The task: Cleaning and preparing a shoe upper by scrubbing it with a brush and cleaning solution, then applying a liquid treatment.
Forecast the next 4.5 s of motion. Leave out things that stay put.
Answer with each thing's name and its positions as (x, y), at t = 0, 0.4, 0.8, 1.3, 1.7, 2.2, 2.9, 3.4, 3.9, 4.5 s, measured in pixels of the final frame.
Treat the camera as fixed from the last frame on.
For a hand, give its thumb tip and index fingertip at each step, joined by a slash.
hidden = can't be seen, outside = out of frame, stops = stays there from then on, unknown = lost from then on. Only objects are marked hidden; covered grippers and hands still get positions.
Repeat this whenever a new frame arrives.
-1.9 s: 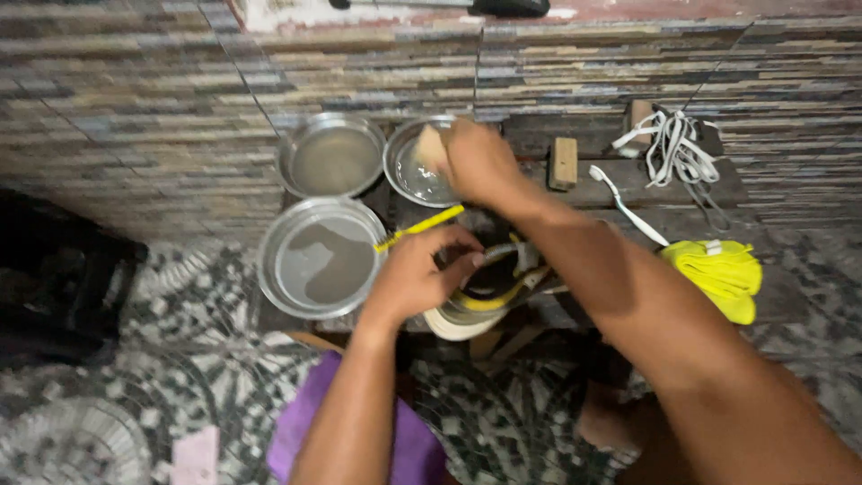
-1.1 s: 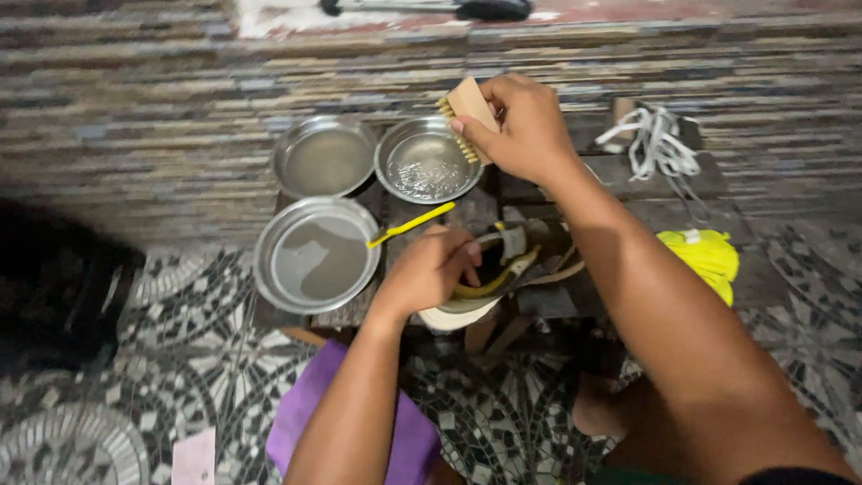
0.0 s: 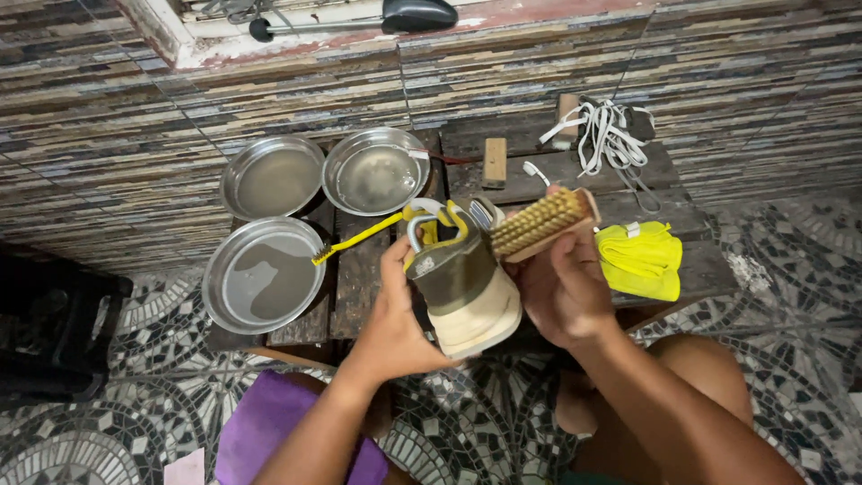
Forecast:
wooden scrub brush with yellowish bristles: (543, 225) (551, 218) (544, 236) (515, 257) (490, 285) (523, 259) (523, 267) (477, 322) (524, 242) (494, 265)
left hand: (475, 362)/(412, 234) (485, 353)/(397, 243) (497, 344)/(420, 251) (497, 346)/(441, 255) (496, 352)/(450, 263) (500, 351)/(451, 263) (489, 334)/(456, 264) (476, 323)/(451, 266) (497, 357)/(449, 270) (499, 355)/(451, 273)
right hand: (566, 238)/(559, 188) (595, 220)/(566, 186) (560, 273)/(557, 216) (521, 318)/(504, 289) (488, 333)/(470, 318) (508, 295)/(492, 277) (503, 319)/(483, 279) (480, 378)/(446, 358) (511, 275)/(494, 243) (510, 309)/(485, 282)

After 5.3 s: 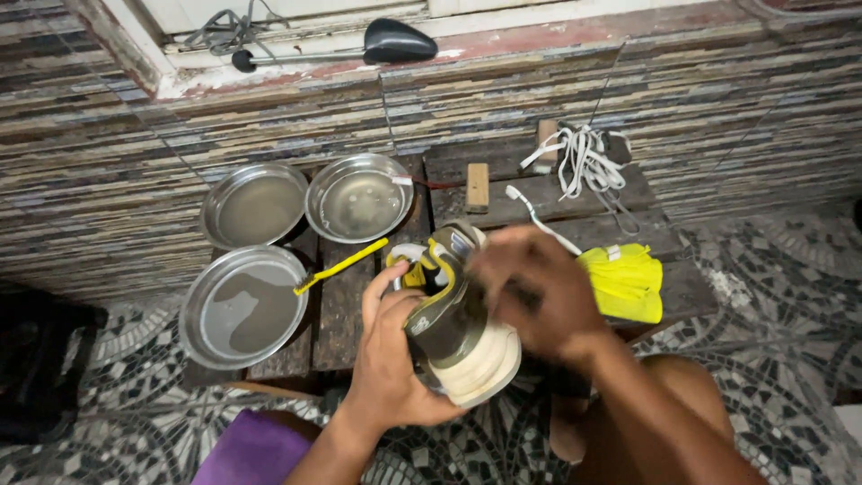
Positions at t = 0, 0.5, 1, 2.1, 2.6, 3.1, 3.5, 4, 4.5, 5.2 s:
olive sneaker with yellow lining and cream sole: (454, 307) (443, 305) (438, 292) (432, 277) (445, 317) (439, 292) (466, 322) (455, 275) (462, 327) (450, 290)
wooden scrub brush with yellowish bristles: (496, 272) (471, 294) (459, 352) (435, 326) (479, 278) (454, 314) (493, 271) (436, 347) (481, 297) (464, 329)
left hand: (481, 392)/(430, 307) (473, 386)/(423, 303) (459, 368)/(423, 303) (451, 382)/(423, 306) (470, 385)/(433, 307) (469, 393)/(445, 317) (477, 390)/(442, 320) (456, 364)/(452, 317) (481, 386)/(456, 321) (475, 381)/(444, 310)
right hand: (492, 298)/(480, 273) (483, 328)/(463, 308) (450, 396)/(435, 375) (432, 395)/(413, 367) (460, 325)/(445, 306) (471, 361)/(441, 334) (482, 323)/(470, 294) (437, 410)/(410, 392) (481, 338)/(459, 296) (484, 370)/(469, 349)

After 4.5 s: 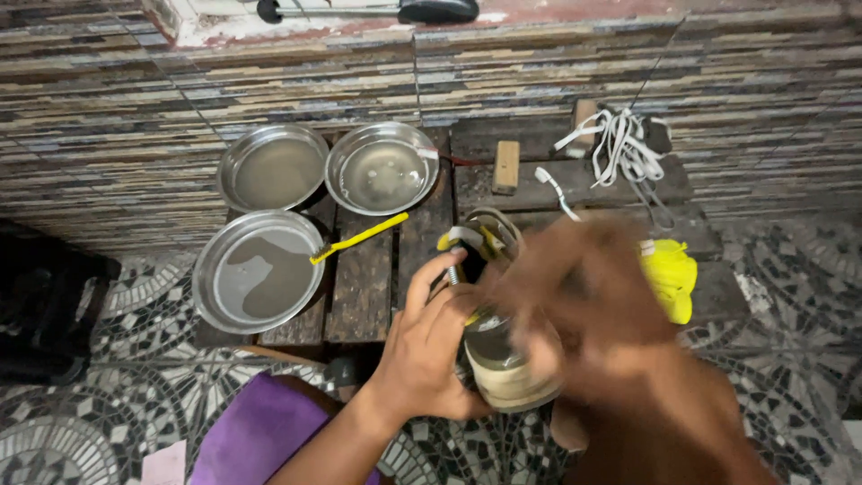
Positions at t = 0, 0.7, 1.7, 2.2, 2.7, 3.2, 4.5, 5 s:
olive sneaker with yellow lining and cream sole: (493, 310) (484, 269) (466, 288) (483, 289) (474, 292) (470, 270) (471, 290) (479, 297)
wooden scrub brush with yellowish bristles: (519, 280) (508, 315) (494, 289) (534, 257) (514, 278) (495, 329) (514, 298) (520, 247)
left hand: (510, 372)/(488, 303) (503, 367)/(476, 290) (498, 372)/(460, 284) (497, 381)/(456, 280) (496, 378)/(453, 282) (488, 360)/(461, 279) (489, 376)/(444, 278) (496, 374)/(452, 277)
right hand: (515, 323)/(494, 277) (531, 362)/(509, 336) (512, 330)/(500, 302) (533, 294)/(513, 260) (530, 313)/(506, 294) (502, 377)/(466, 347) (531, 301)/(508, 288) (505, 277)/(506, 239)

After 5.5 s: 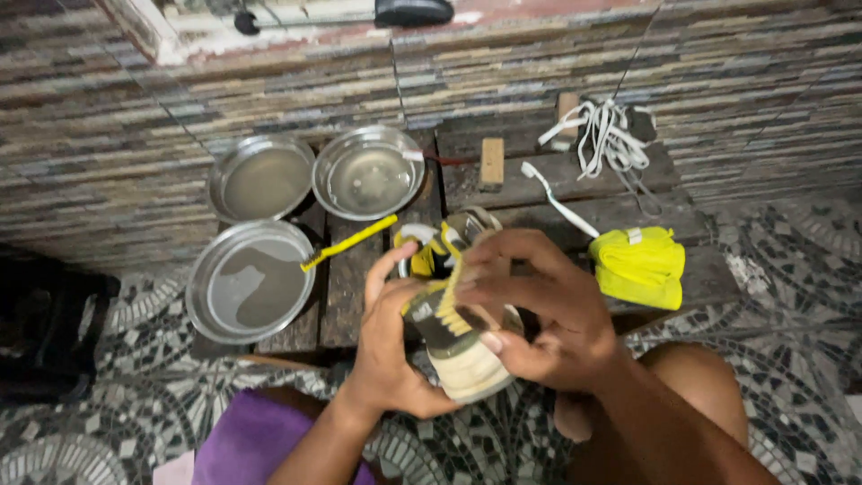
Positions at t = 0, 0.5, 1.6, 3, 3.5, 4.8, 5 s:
olive sneaker with yellow lining and cream sole: (451, 296) (471, 304) (439, 296) (425, 293) (404, 294) (427, 299) (429, 298)
wooden scrub brush with yellowish bristles: (469, 294) (501, 243) (463, 309) (365, 156) (359, 172) (380, 132) (384, 135)
left hand: (477, 381)/(435, 290) (474, 385)/(444, 289) (452, 378)/(414, 277) (374, 330)/(368, 283) (378, 323)/(373, 255) (388, 288)/(390, 270) (377, 288)/(379, 271)
right hand: (491, 313)/(484, 293) (497, 252)/(478, 224) (482, 317)/(473, 296) (370, 168)/(368, 147) (366, 181)/(368, 164) (364, 135)/(391, 124) (379, 141)/(393, 130)

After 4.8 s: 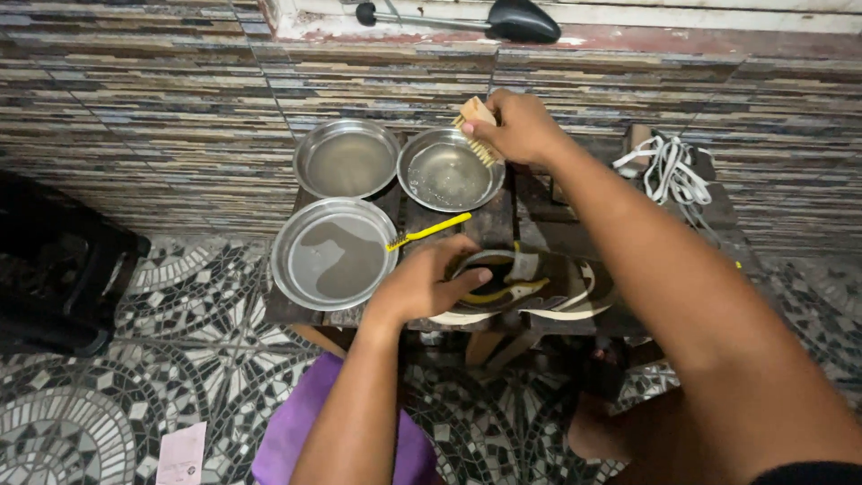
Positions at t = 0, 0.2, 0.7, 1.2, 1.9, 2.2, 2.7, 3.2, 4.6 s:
olive sneaker with yellow lining and cream sole: (523, 288) (524, 287) (530, 280) (503, 282) (506, 294) (525, 292) (495, 293) (505, 274) (531, 252)
wooden scrub brush with yellowish bristles: (477, 129) (486, 133) (477, 147) (470, 160) (461, 149) outside (454, 163) (476, 140) (556, 279)
left hand: (489, 273)/(485, 257) (478, 270)/(474, 257) (486, 258)/(484, 258) (480, 259)/(475, 271) (479, 252)/(466, 273) (480, 254)/(466, 276) (477, 259)/(470, 273) (470, 257)/(475, 261) (496, 251)/(489, 284)
right hand: (464, 130)/(486, 124) (482, 138)/(493, 129) (489, 98)/(499, 108) (457, 149)/(478, 160) (441, 116)/(469, 140) outside (433, 136)/(454, 144) (471, 119)/(489, 139) (545, 318)/(542, 301)

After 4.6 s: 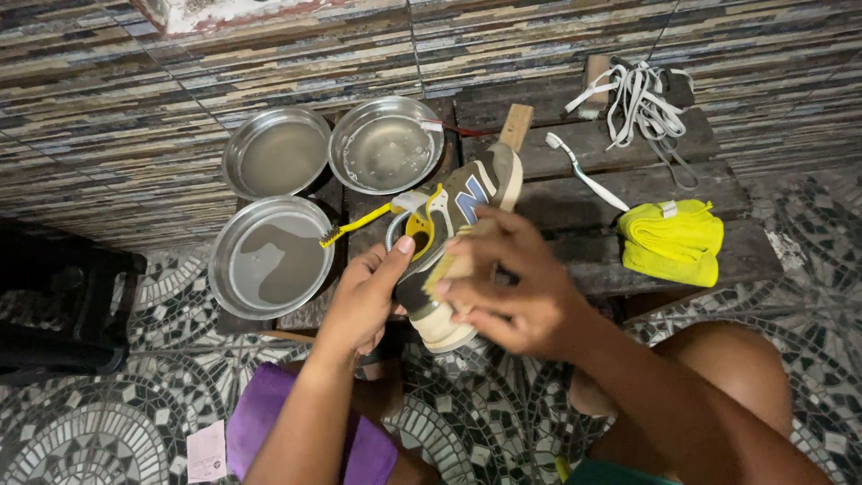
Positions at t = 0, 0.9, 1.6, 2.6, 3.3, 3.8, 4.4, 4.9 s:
olive sneaker with yellow lining and cream sole: (455, 229) (453, 251) (450, 248) (450, 247) (448, 240) (447, 247) (478, 229) (471, 271)
wooden scrub brush with yellowish bristles: (462, 264) (500, 232) (484, 244) (481, 249) (457, 261) (450, 256) (432, 302) (505, 221)
left hand: (412, 235)/(418, 270) (413, 240)/(421, 268) (409, 240)/(415, 271) (409, 244)/(415, 266) (415, 248)/(427, 261) (399, 243)/(424, 270) (416, 257)/(424, 278) (422, 258)/(432, 285)
right hand: (454, 309)/(447, 291) (474, 256)/(468, 229) (475, 263)/(467, 256) (481, 281)/(456, 260) (445, 285)/(448, 291) (456, 289)/(435, 258) (443, 340)/(426, 304) (485, 263)/(467, 238)

